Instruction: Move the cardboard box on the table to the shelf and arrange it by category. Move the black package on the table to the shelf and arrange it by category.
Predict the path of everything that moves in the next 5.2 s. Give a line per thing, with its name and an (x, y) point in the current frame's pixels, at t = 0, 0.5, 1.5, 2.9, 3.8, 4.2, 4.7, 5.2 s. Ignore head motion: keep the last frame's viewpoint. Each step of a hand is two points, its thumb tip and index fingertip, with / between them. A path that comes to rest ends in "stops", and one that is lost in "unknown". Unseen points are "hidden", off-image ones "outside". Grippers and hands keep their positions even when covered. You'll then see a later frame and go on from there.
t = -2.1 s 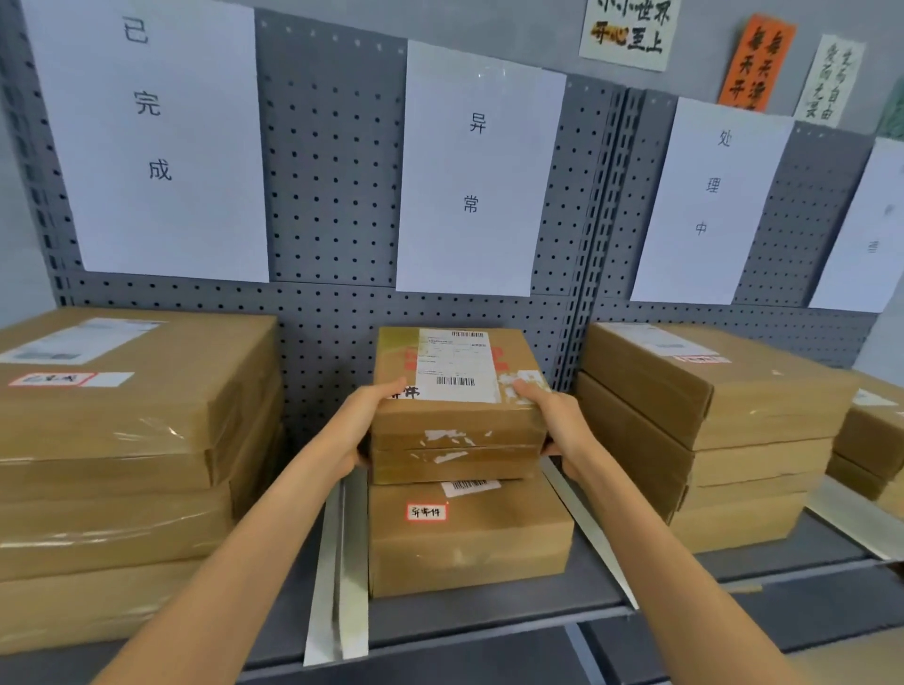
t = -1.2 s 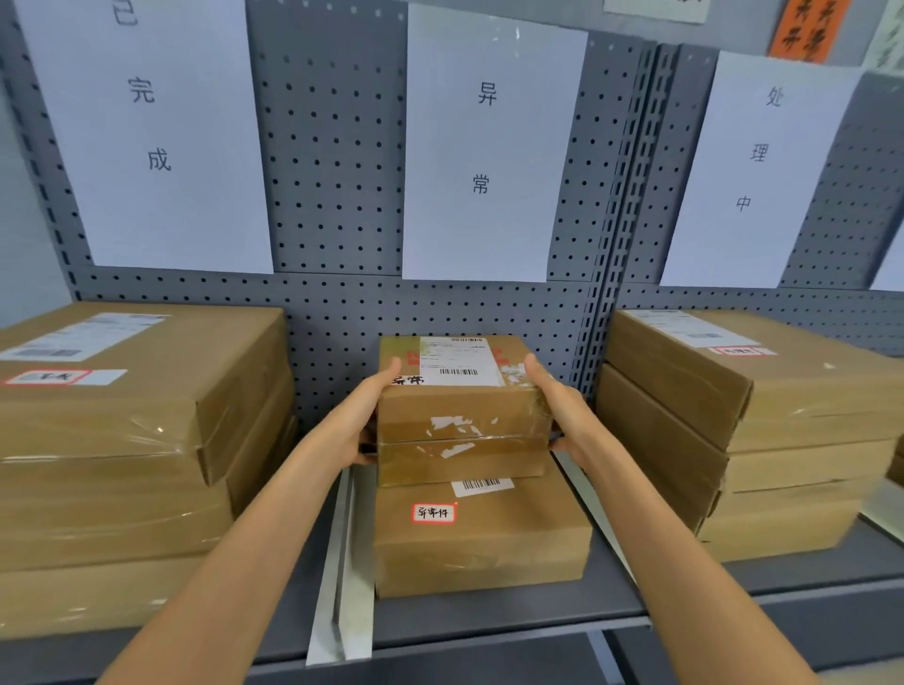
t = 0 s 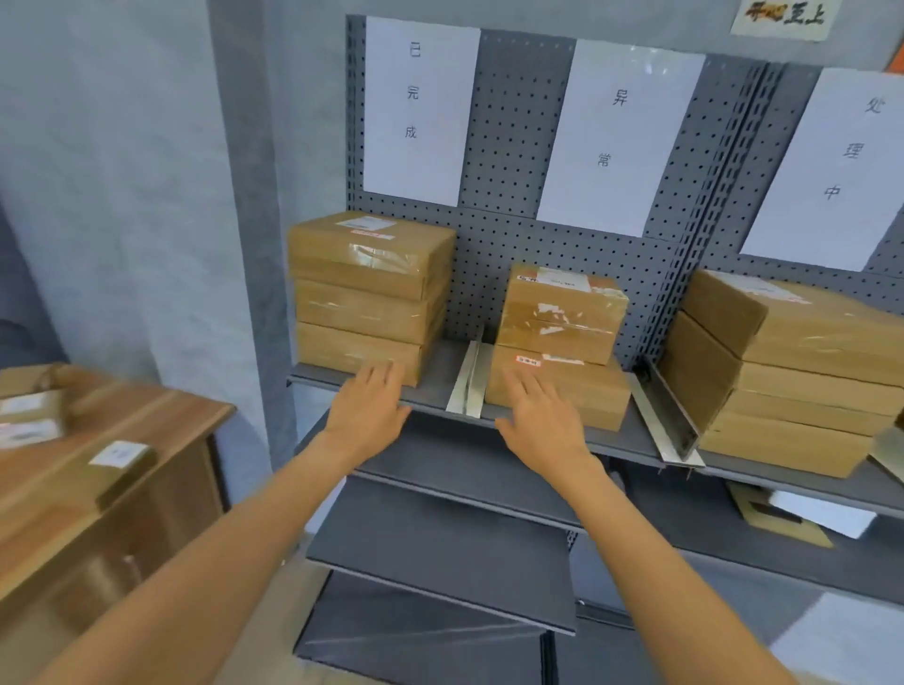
left hand: (404, 411)/(396, 370) (78, 556)/(45, 486) unknown
right hand: (497, 414)/(508, 364) (235, 514)/(245, 437) unknown

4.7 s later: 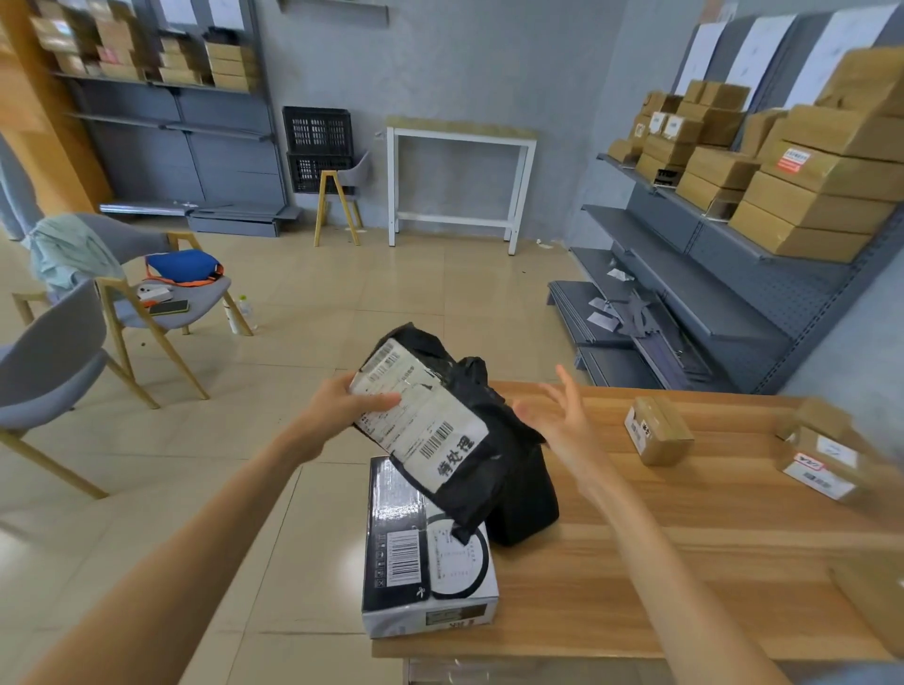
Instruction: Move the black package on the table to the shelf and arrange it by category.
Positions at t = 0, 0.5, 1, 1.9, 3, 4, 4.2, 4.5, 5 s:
black package with large worn label: (438, 428) (461, 422) (573, 346) outside hidden hidden hidden hidden hidden
left hand: (399, 401)/(393, 394) (450, 368)/(446, 333) (560, 364)/(538, 343) (841, 542)/(855, 510) unknown
right hand: (510, 400)/(547, 363) (472, 446)/(480, 420) (581, 365)/(591, 359) outside unknown

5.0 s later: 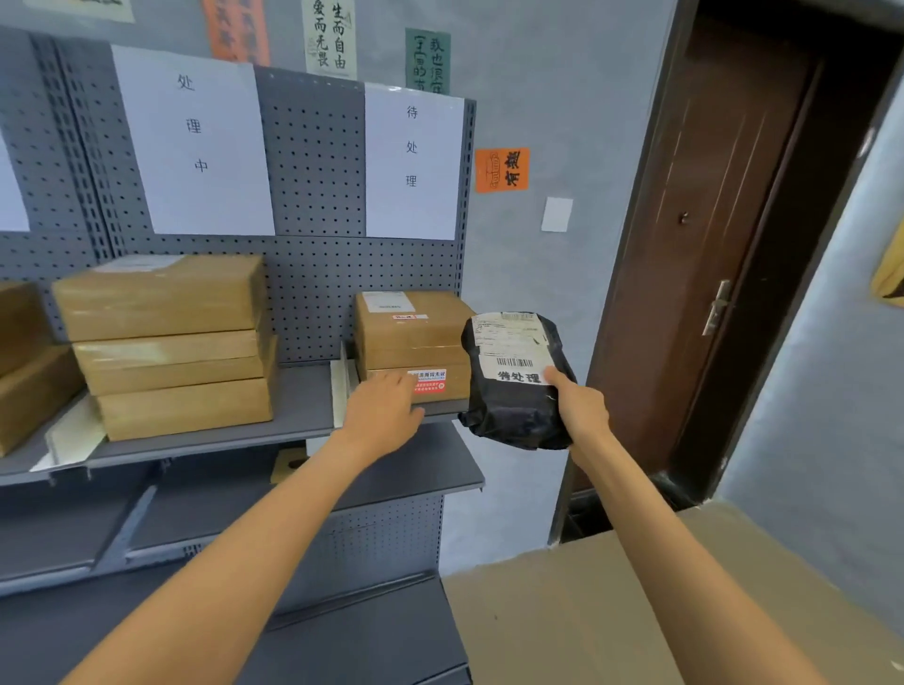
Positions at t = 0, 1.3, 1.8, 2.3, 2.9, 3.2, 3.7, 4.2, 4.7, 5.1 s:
black package with large worn label: (514, 379) (442, 294) (440, 292) (444, 288) (457, 296) (457, 296) hidden hidden hidden hidden
left hand: (421, 401)/(412, 382) (406, 305)/(401, 311) (405, 303)/(400, 307) (403, 300)/(397, 294) (327, 396)/(313, 379) (197, 498)/(172, 473) outside unknown
right hand: (552, 370)/(553, 387) (463, 284)/(467, 295) (456, 283)/(463, 293) (458, 274)/(474, 269) (409, 375)/(407, 349) (312, 449)/(304, 407) outside unknown

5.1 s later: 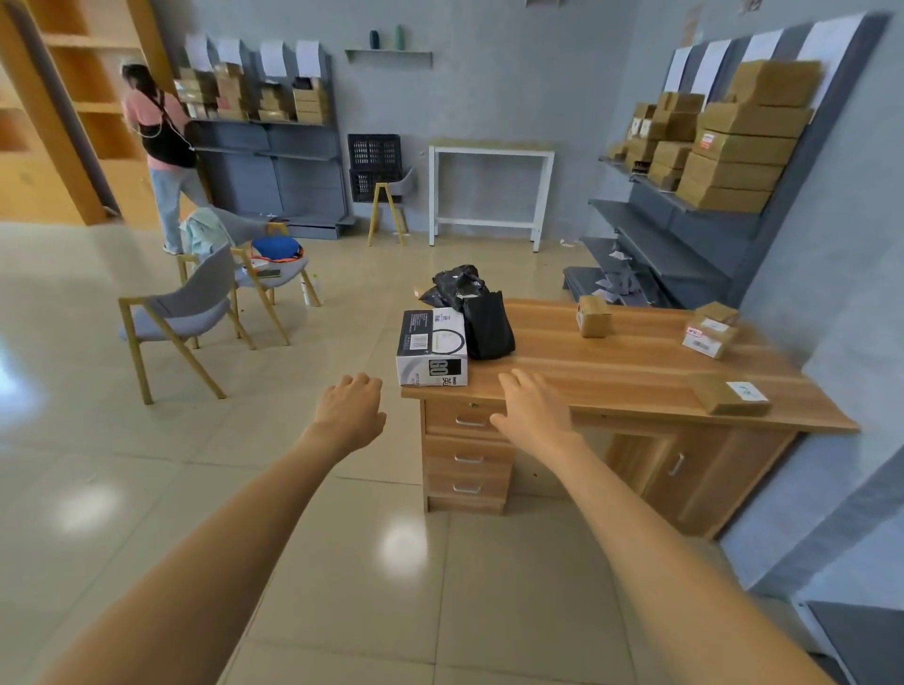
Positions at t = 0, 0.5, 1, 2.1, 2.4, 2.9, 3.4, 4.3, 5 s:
black package with red-bordered sticker: (487, 325) (487, 325) (487, 325) (487, 325) (487, 325) (487, 326) (497, 316) (505, 279) (517, 265)
left hand: (382, 406)/(375, 380) (397, 378)/(389, 360) (400, 350)/(392, 337) (418, 348)/(405, 330) (442, 328)/(429, 317) (480, 312)/(463, 312) (483, 294)/(473, 302) (495, 269)/(490, 274) (509, 263)/(503, 262)
right hand: (490, 412)/(501, 378) (482, 377)/(490, 355) (470, 348)/(478, 334) (466, 359)/(478, 338) (486, 335)/(500, 318) (488, 321)/(502, 317) (497, 312)/(501, 304) (535, 288)/(540, 280) (527, 264)/(524, 275)

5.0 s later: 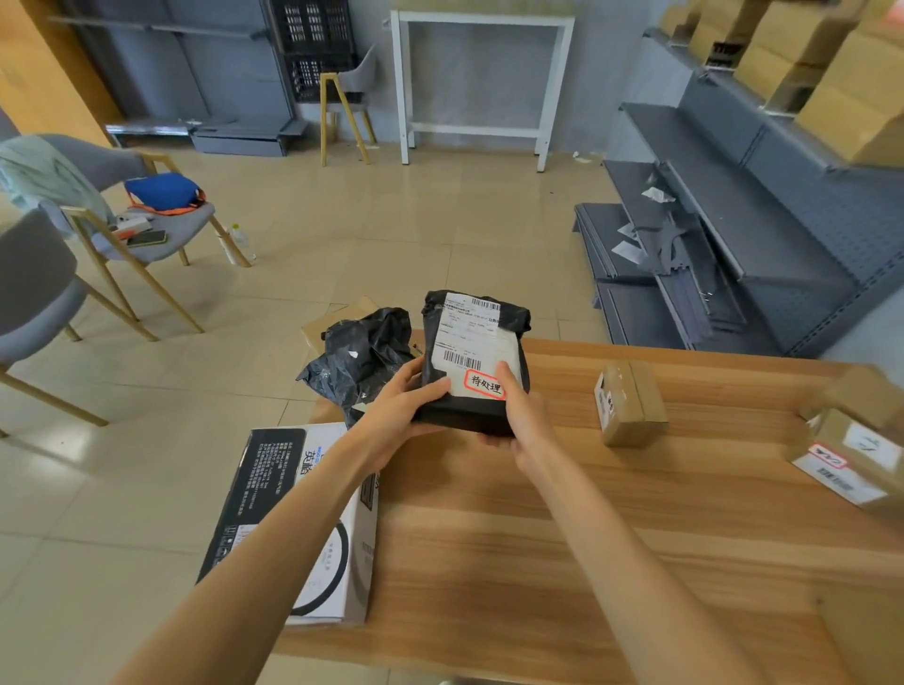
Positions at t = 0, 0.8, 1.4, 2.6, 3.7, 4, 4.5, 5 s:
black package with red-bordered sticker: (473, 360) (717, 478) hidden hidden hidden hidden hidden hidden
left hand: (447, 382)/(439, 360) (554, 431)/(577, 384) unknown
right hand: (495, 367)/(487, 386) (766, 514)/(738, 525) unknown

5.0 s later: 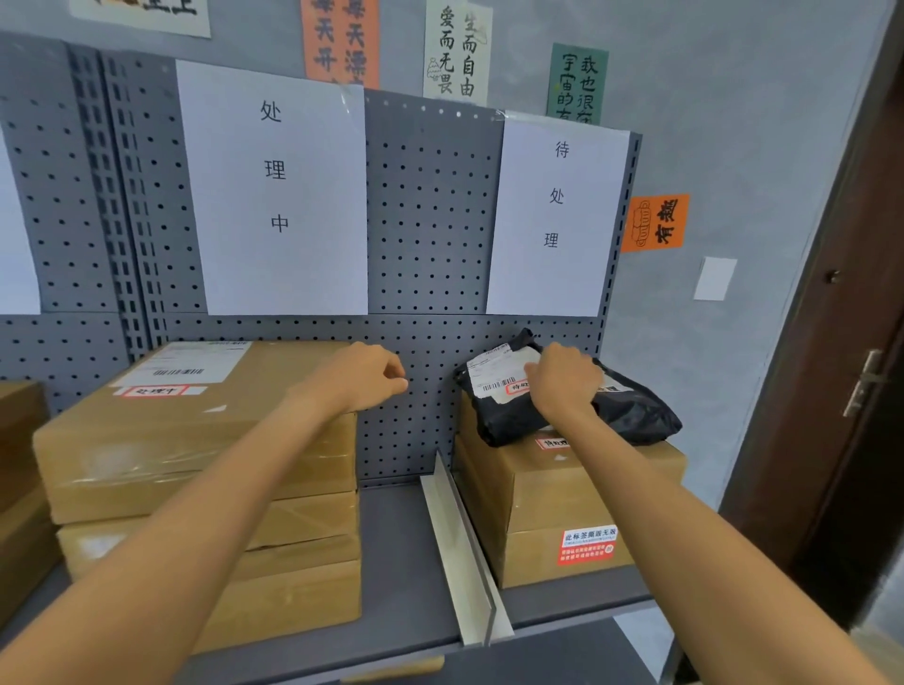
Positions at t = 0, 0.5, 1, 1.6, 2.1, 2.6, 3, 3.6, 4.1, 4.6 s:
left hand: (407, 376)/(404, 373) (407, 377)/(404, 375) (392, 358)/(393, 350) (21, 381)/(36, 331) unknown
right hand: (534, 360)/(551, 364) (542, 390)/(555, 380) (524, 352)/(527, 359) (212, 344)/(214, 292) unknown

